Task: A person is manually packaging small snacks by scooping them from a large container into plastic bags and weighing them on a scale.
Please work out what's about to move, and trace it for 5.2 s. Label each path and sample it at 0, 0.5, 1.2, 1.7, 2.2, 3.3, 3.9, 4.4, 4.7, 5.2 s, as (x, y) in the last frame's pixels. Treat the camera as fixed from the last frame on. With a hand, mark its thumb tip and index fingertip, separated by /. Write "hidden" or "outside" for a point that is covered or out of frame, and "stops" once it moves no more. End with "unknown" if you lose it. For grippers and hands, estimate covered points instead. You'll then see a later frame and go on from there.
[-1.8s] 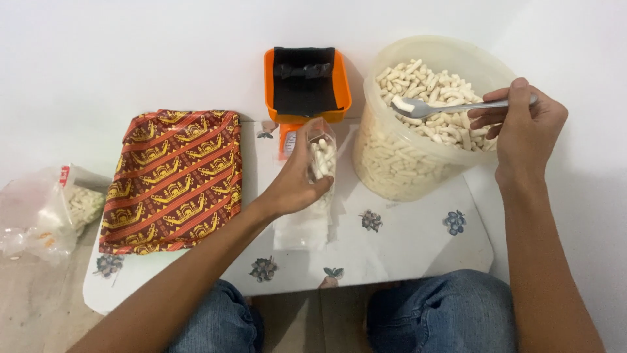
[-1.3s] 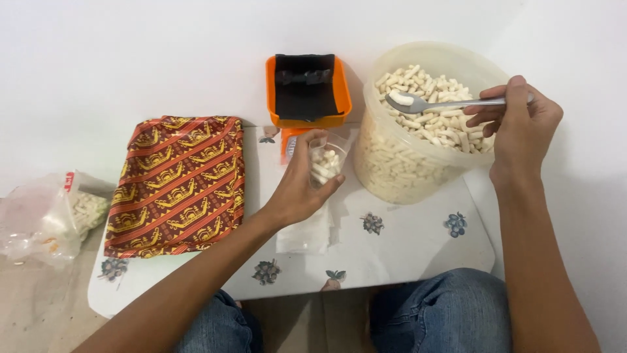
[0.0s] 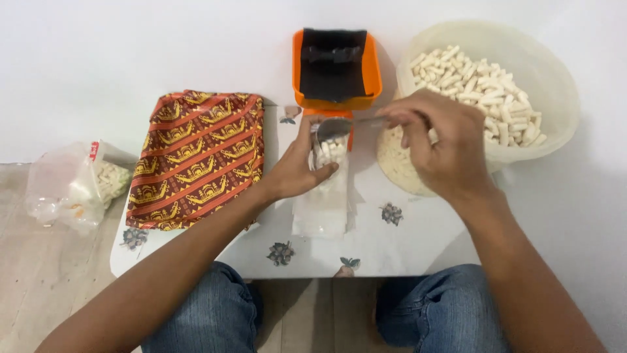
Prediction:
metal spoon: (368, 121) (378, 121) (388, 103) (476, 106) (476, 123) stops
small clear zip bag of snacks: (331, 152) (334, 154) (328, 149) (329, 150) (330, 157) (322, 141) (326, 127) stops
left hand: (338, 164)/(330, 126) (335, 172)/(342, 143) (342, 164)/(343, 137) (333, 135)/(345, 124) (333, 124)/(329, 122) (316, 106)/(328, 115) (322, 108)/(329, 110) (314, 98)/(326, 109) (318, 101)/(322, 96) (354, 127)/(332, 99)
right hand: (402, 107)/(383, 112) (410, 107)/(384, 114) (436, 94)/(423, 106) (495, 83)/(480, 98) (372, 119)/(374, 87) (338, 117)/(338, 116) (341, 108)/(331, 107) (342, 106)/(343, 110) (340, 108)/(336, 93) (332, 145)/(343, 90)

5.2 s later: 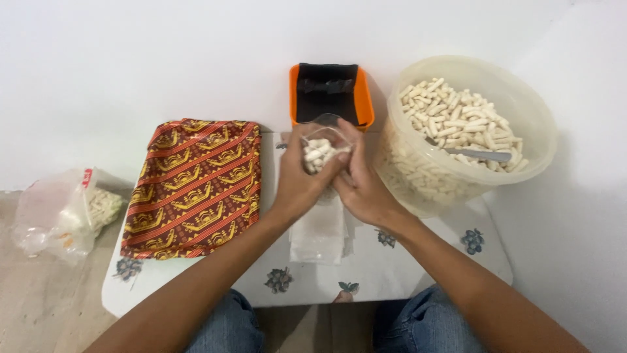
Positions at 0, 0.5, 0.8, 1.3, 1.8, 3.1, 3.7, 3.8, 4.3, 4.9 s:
metal spoon: (464, 152) (467, 152) (464, 125) (470, 115) (481, 114) (395, 134) (477, 140) stops
small clear zip bag of snacks: (322, 154) (318, 157) (332, 164) (329, 163) (340, 170) (336, 176) (321, 178) (320, 182) (311, 197) (311, 199)
left hand: (350, 157)/(328, 131) (340, 157)/(317, 132) (355, 166)/(340, 144) (353, 171)/(331, 143) (361, 178)/(347, 154) (353, 170)/(350, 153) (327, 159)/(330, 151) (325, 162)/(329, 158) (313, 189)/(314, 177) (309, 186)/(309, 179)
right hand: (329, 173)/(339, 122) (482, 156)/(487, 157) (461, 120)/(458, 124) (489, 105)/(481, 110) (517, 107)/(499, 111) (423, 127)/(407, 127) (485, 128)/(482, 137) (475, 132)/(480, 137) (326, 186)/(319, 176) (319, 186)/(316, 180)

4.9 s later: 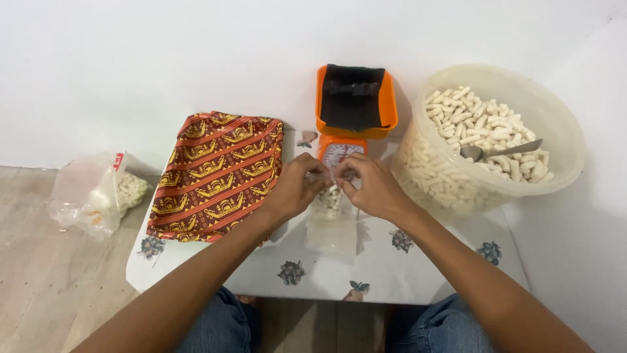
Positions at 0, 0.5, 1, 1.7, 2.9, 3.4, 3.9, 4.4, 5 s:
small clear zip bag of snacks: (329, 196) (328, 198) (329, 194) (329, 192) (332, 193) (334, 195) (334, 198) (337, 196) (342, 198)
left hand: (328, 184)/(329, 177) (334, 186)/(334, 179) (326, 175)/(327, 170) (322, 169)/(323, 166) (333, 174)/(331, 170) (331, 176)/(330, 171) (330, 181)/(330, 175) (329, 179)/(330, 175) (335, 183)/(337, 176)
right hand: (339, 184)/(336, 178) (339, 185)/(339, 179) (345, 178)/(343, 174) (345, 176)/(344, 171) (342, 179)/(341, 172) (344, 180)/(340, 173) (340, 180)/(339, 177) (343, 180)/(339, 168) (361, 183)/(359, 180)

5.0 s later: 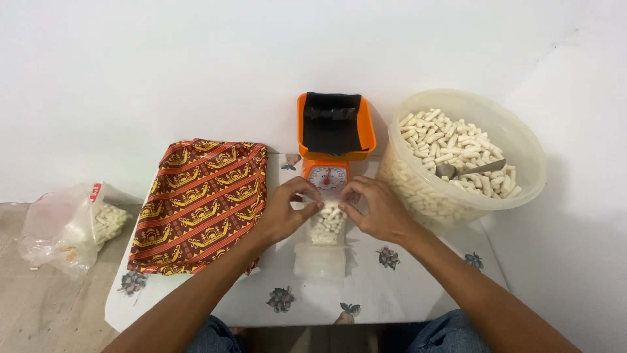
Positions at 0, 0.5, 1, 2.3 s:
left hand: (320, 205)/(321, 199) (324, 208)/(324, 204) (324, 206)/(325, 201) (316, 223)/(315, 201)

